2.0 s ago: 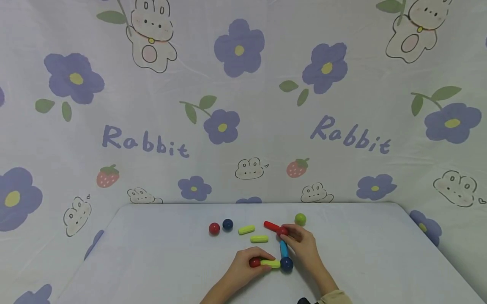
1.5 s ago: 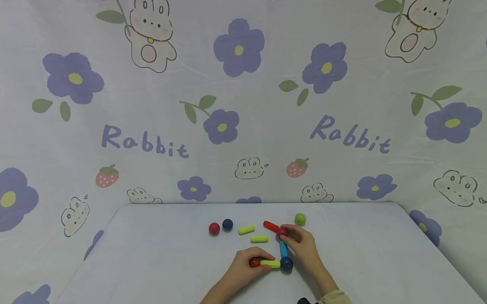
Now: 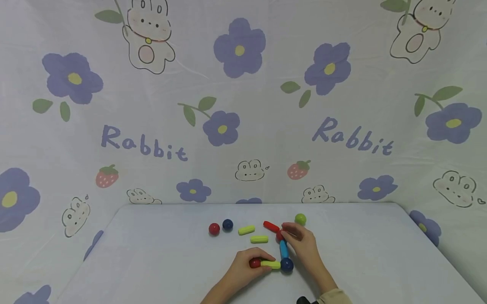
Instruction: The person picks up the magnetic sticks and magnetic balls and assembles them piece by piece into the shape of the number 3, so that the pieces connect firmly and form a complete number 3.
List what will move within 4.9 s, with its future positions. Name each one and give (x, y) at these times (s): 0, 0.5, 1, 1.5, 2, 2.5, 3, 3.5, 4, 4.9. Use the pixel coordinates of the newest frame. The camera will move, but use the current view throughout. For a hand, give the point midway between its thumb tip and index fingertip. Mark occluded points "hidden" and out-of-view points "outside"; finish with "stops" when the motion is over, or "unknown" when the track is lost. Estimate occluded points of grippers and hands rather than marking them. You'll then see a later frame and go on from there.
red magnetic stick: (272, 226) (272, 226) (271, 227) (271, 227) (271, 226) (271, 226) (272, 226) (274, 223) (278, 221) (281, 222)
right hand: (283, 221) (281, 218) (278, 216) (276, 216) (274, 215) (273, 215) (274, 216) (278, 213) (282, 212) (286, 213)

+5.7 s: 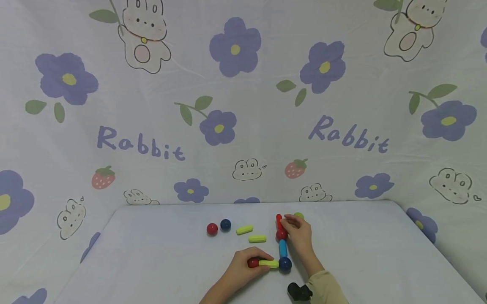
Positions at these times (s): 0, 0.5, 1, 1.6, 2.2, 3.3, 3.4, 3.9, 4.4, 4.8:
green magnetic ball: (299, 217) (303, 218) (306, 218) (308, 217) (307, 219) (296, 215) (293, 213) (284, 208) (281, 207) (279, 208)
right hand: (284, 211) (289, 206) (296, 205) (303, 208) (304, 210) (296, 206) (294, 205) (285, 200) (282, 200) (280, 201)

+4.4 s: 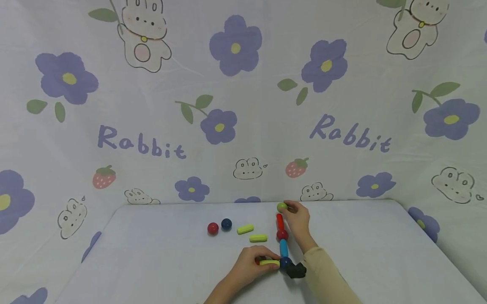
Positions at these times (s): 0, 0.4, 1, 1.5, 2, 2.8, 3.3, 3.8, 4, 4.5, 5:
left hand: (280, 250) (279, 250) (280, 250) (280, 250) (280, 250) (280, 250) (276, 243) (259, 221) (255, 218) stops
right hand: (283, 200) (281, 201) (282, 202) (282, 204) (284, 208) (283, 215) stops

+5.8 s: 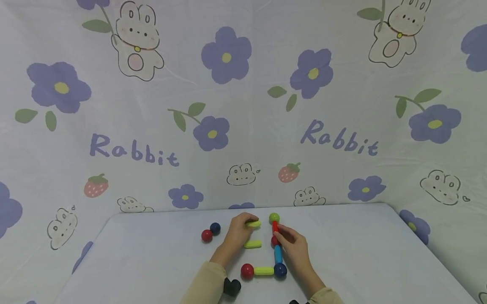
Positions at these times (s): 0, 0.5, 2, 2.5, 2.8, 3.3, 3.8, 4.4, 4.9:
dark blue magnetic ball: (215, 228) (215, 228) (215, 228) (216, 227) (217, 227) (216, 225) (226, 216) (240, 217) (243, 220)
left hand: (258, 217) (260, 213) (253, 191) (231, 209) (227, 217) (226, 218) (236, 211) (248, 212) (252, 214)
right hand: (277, 221) (277, 221) (277, 222) (277, 221) (280, 217) (277, 212) stops

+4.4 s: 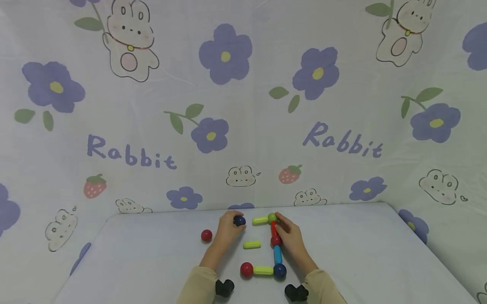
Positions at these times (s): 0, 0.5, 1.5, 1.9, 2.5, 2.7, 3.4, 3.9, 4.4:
left hand: (248, 214) (252, 216) (255, 217) (255, 215) (253, 213) (252, 213) (256, 227) (257, 238) (260, 238)
right hand: (277, 213) (278, 214) (279, 216) (279, 216) (278, 215) (279, 216) (279, 224) stops

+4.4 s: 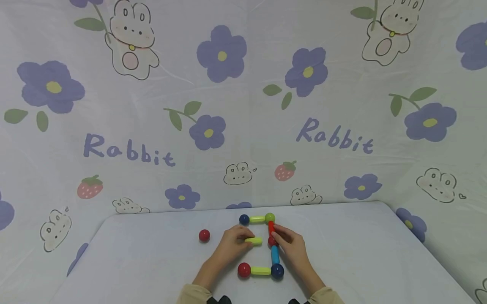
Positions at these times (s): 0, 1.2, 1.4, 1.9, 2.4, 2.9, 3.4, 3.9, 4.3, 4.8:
red magnetic ball: (204, 236) (204, 236) (204, 236) (204, 236) (204, 236) (204, 236) (204, 234) (203, 235) (209, 234) (225, 234)
left hand: (257, 233) (262, 232) (263, 232) (260, 228) (246, 222) (227, 216) (217, 222) (217, 225) (222, 225) (235, 226)

